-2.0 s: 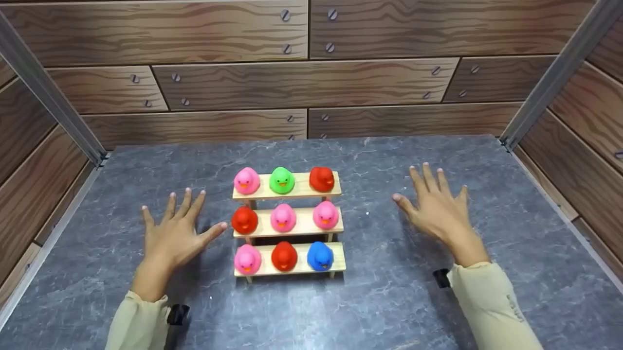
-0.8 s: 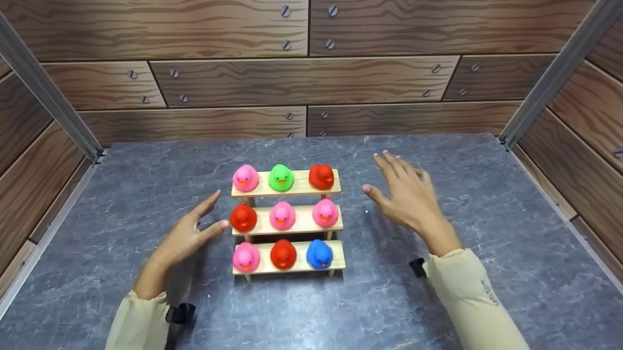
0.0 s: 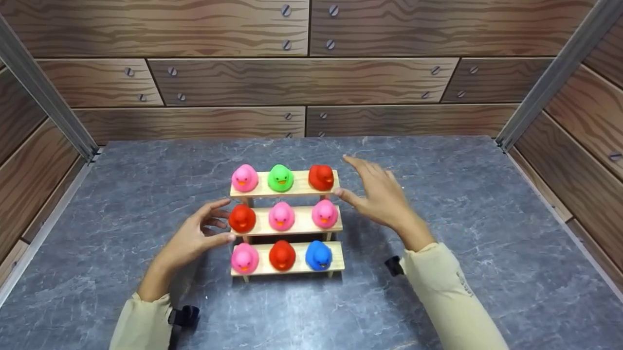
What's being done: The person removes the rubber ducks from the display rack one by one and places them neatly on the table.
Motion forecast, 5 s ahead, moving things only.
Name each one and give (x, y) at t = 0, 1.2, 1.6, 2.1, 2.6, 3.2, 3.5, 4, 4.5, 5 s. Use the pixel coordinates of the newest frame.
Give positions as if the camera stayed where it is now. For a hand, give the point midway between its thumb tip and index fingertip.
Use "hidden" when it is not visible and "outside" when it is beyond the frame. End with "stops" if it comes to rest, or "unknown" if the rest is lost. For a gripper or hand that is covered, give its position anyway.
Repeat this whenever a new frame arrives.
red rubber duck: (321, 178) (320, 177) (325, 177) (343, 171) (358, 172) (364, 181) (363, 187) (362, 196) (358, 200) (358, 203)
right hand: (347, 179) (331, 181) (336, 179) (353, 176) (367, 178) (373, 187) (372, 193) (372, 201) (369, 203) (369, 206)

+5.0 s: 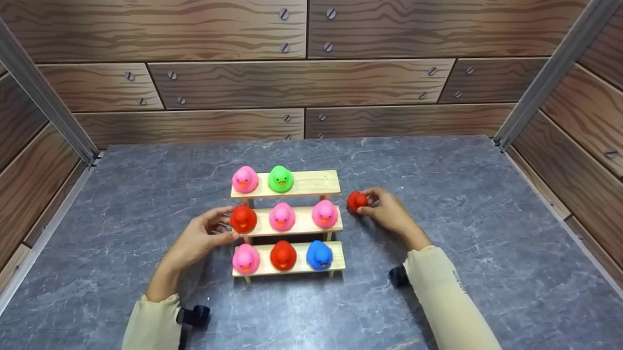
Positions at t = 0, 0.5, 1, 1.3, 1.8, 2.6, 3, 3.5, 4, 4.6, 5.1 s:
right hand: (369, 206) (368, 208) (368, 209) (371, 205) (374, 194) (369, 183) (361, 182) (346, 182) (332, 177) (314, 171) (297, 174)

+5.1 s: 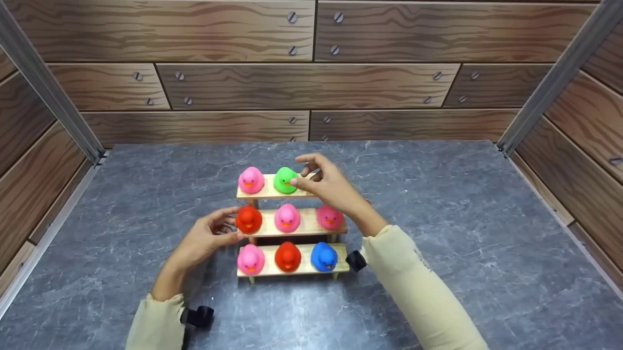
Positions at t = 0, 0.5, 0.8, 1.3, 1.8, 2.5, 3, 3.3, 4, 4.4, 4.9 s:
green rubber duck: (286, 181) (286, 181) (286, 181) (285, 180) (285, 181) (311, 174) (335, 176) (351, 179) (382, 187) (390, 192) (395, 196)
right hand: (303, 176) (294, 177) (293, 179) (291, 183) (293, 184) (321, 179) (344, 181) (360, 184) (389, 192) (398, 197) (403, 200)

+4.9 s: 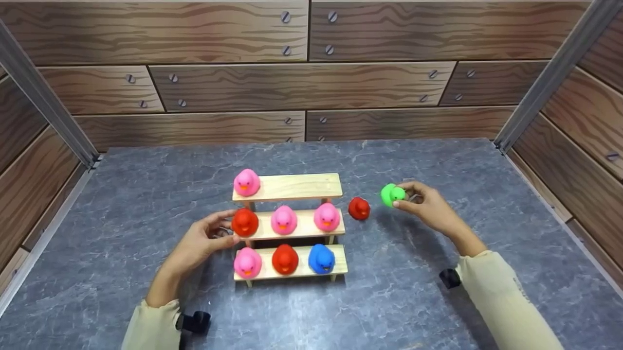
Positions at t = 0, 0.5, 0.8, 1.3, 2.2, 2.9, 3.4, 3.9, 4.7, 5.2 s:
green rubber duck: (392, 195) (389, 199) (385, 202) (384, 202) (381, 208) stops
right hand: (400, 200) (397, 204) (393, 206) (394, 207) (390, 213) (392, 211) (393, 201) (387, 193) (352, 188) (328, 180)

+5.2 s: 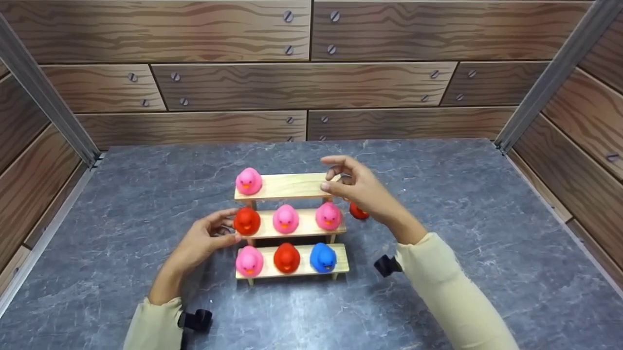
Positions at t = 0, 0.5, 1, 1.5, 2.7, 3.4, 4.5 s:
right hand: (330, 179) (305, 171) (286, 170) (273, 175) (260, 184) stops

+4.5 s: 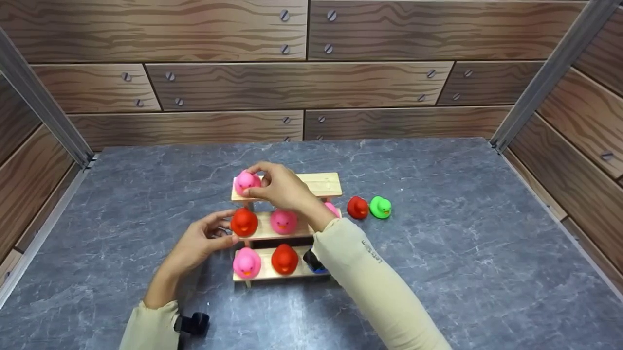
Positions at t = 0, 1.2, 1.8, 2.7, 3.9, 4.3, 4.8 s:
pink rubber duck: (248, 184) (281, 160) (304, 159) (366, 159) (417, 178) (421, 187) (416, 194)
right hand: (257, 188) (292, 166) (315, 166) (376, 167) (425, 185) (430, 193) (426, 201)

